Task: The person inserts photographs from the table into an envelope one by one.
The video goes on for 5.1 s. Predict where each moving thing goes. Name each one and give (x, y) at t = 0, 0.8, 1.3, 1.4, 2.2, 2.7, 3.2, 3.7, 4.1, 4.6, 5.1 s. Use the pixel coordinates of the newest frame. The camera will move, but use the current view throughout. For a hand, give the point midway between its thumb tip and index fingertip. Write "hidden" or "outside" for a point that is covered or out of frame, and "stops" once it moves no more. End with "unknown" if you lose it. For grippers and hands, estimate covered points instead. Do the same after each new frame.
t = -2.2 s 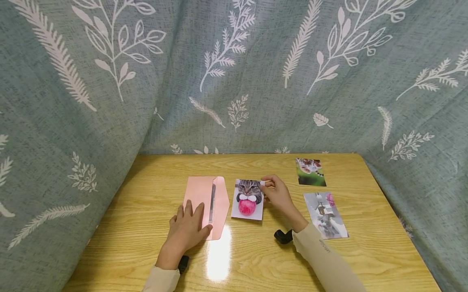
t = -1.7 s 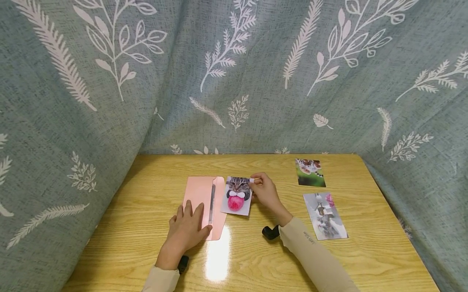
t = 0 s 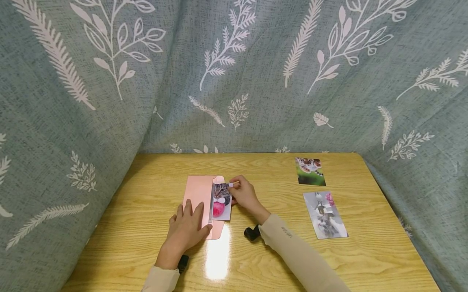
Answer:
right hand: (224, 185) (217, 185) (215, 185) (214, 186) (213, 186) (218, 191) (218, 194) (215, 193) (212, 193) stops

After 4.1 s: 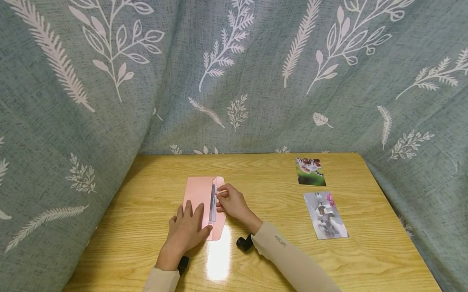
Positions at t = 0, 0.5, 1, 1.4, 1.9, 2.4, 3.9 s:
right hand: (212, 194) (210, 193) (209, 195) (214, 195) (233, 190) (261, 188) (318, 191)

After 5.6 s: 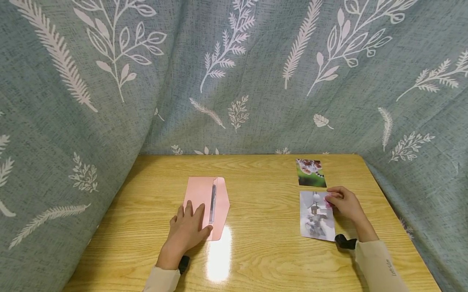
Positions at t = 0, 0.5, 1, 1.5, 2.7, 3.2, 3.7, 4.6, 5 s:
pale grey photo with pink corner: (317, 215) (306, 210) (290, 205) (273, 199) (236, 198) (229, 201) (225, 203) (222, 205) (220, 204)
right hand: (319, 193) (311, 187) (296, 183) (279, 177) (243, 177) (236, 180) (231, 183) (224, 183) (220, 183)

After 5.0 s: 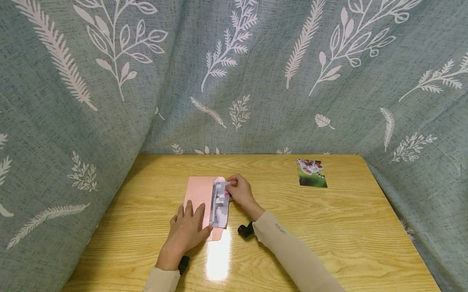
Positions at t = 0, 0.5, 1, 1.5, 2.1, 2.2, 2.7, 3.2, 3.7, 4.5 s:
right hand: (221, 183) (218, 184) (219, 185) (222, 194) (221, 198) (221, 198) (220, 198) (217, 199) (214, 199) (211, 200)

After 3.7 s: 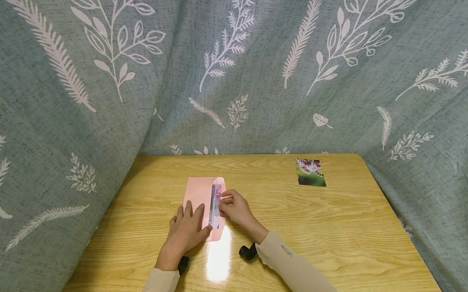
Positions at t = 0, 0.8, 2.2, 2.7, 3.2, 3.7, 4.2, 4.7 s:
right hand: (214, 199) (210, 200) (210, 200) (228, 193) (250, 184) (281, 171) (304, 160) (308, 159)

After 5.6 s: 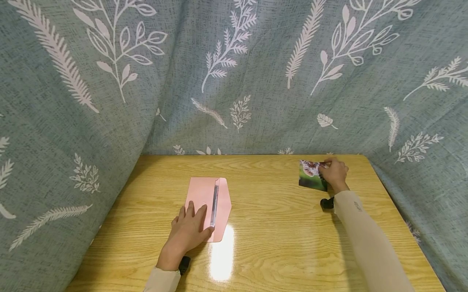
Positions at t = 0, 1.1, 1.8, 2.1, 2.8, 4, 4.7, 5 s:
tiger photo with green background: (313, 175) (301, 182) (280, 192) (267, 196) (249, 200) (232, 202) stops
right hand: (316, 164) (306, 166) (284, 174) (271, 178) (252, 181) (238, 184) stops

